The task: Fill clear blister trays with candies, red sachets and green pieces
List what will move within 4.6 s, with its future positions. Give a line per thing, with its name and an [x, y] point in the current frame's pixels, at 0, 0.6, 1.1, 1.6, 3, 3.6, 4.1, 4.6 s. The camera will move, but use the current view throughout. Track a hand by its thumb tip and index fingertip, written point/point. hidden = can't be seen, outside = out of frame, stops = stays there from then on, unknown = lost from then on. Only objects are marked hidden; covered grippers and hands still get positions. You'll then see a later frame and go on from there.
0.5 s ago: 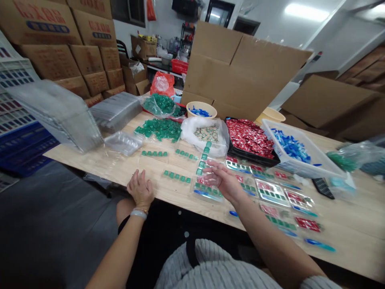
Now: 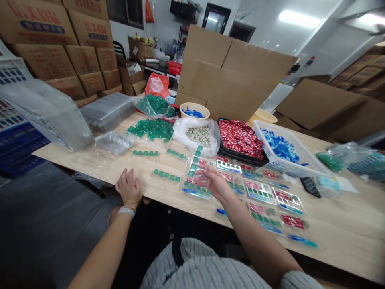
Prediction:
clear insert with green pieces: [199, 164] [250, 192] [244, 169] [279, 170] [309, 208] [318, 223] [326, 221] [356, 203]
left hand: [137, 180]/[132, 171] [155, 180]/[145, 170] [223, 172]/[227, 169] [252, 160]/[250, 160] [263, 193]/[268, 187] [299, 228]/[307, 221] [298, 215]/[305, 210] [352, 210]/[346, 211]
right hand: [202, 172]/[200, 167] [249, 199]/[249, 190] [240, 190]/[244, 178] [295, 181]/[297, 180] [332, 213]/[329, 211] [336, 235]/[330, 235] [337, 232]/[333, 235] [378, 242]/outside

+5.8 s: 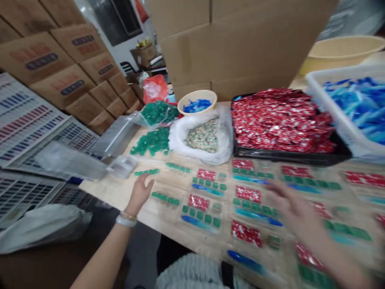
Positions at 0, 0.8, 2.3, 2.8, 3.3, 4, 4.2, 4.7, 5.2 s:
clear insert with green pieces: [147, 173] [155, 175] hidden hidden hidden hidden hidden hidden hidden
clear insert with green pieces: [165, 201] [165, 201] [165, 201] [167, 202] [255, 190] outside outside outside outside
left hand: [156, 181]/[154, 174] [136, 182]/[142, 178] [156, 189]/[151, 183] unknown

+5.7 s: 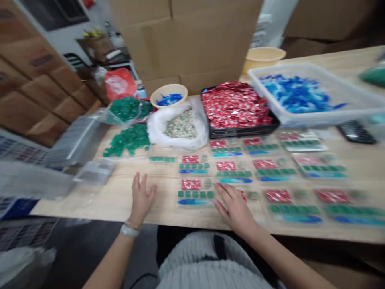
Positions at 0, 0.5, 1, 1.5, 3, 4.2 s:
clear insert with green pieces: [162, 161] [151, 159] [178, 160] [238, 200] [246, 204] [240, 209]
blister tray with red sachet: [196, 193] [196, 193] [196, 193] [196, 193] [196, 193] [185, 193]
left hand: [153, 184]/[145, 174] [143, 160]/[142, 162] [167, 172]/[165, 161] [231, 207]/[225, 210] [236, 192]/[240, 188] [175, 188]/[175, 189]
right hand: [210, 201]/[208, 187] [157, 170]/[156, 157] [188, 166]/[178, 162] [261, 202]/[264, 203] [253, 215]/[248, 225] [200, 200]/[201, 191]

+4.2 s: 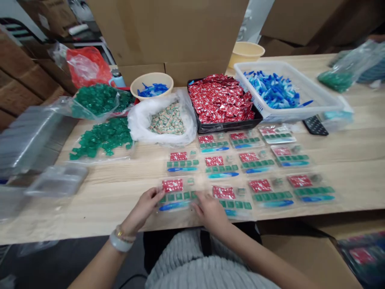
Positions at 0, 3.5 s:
blister tray with red sachet: [177, 194] [206, 153]
left hand: [167, 191]/[167, 192] [203, 148]/[192, 142]
right hand: [194, 200]/[193, 190] [221, 146]/[223, 139]

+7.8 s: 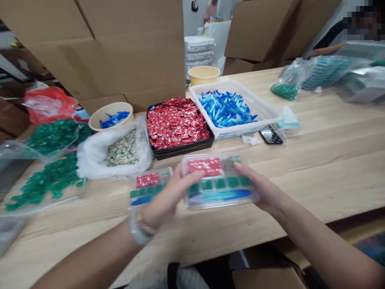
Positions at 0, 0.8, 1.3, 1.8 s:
blister tray with red sachet: [217, 181] [140, 169] [141, 177] [144, 165]
left hand: [203, 173]/[203, 159] [124, 159]/[135, 165] [123, 168]/[139, 172] [122, 156]/[135, 163]
right hand: [233, 165]/[220, 163] [155, 146]/[151, 163] unknown

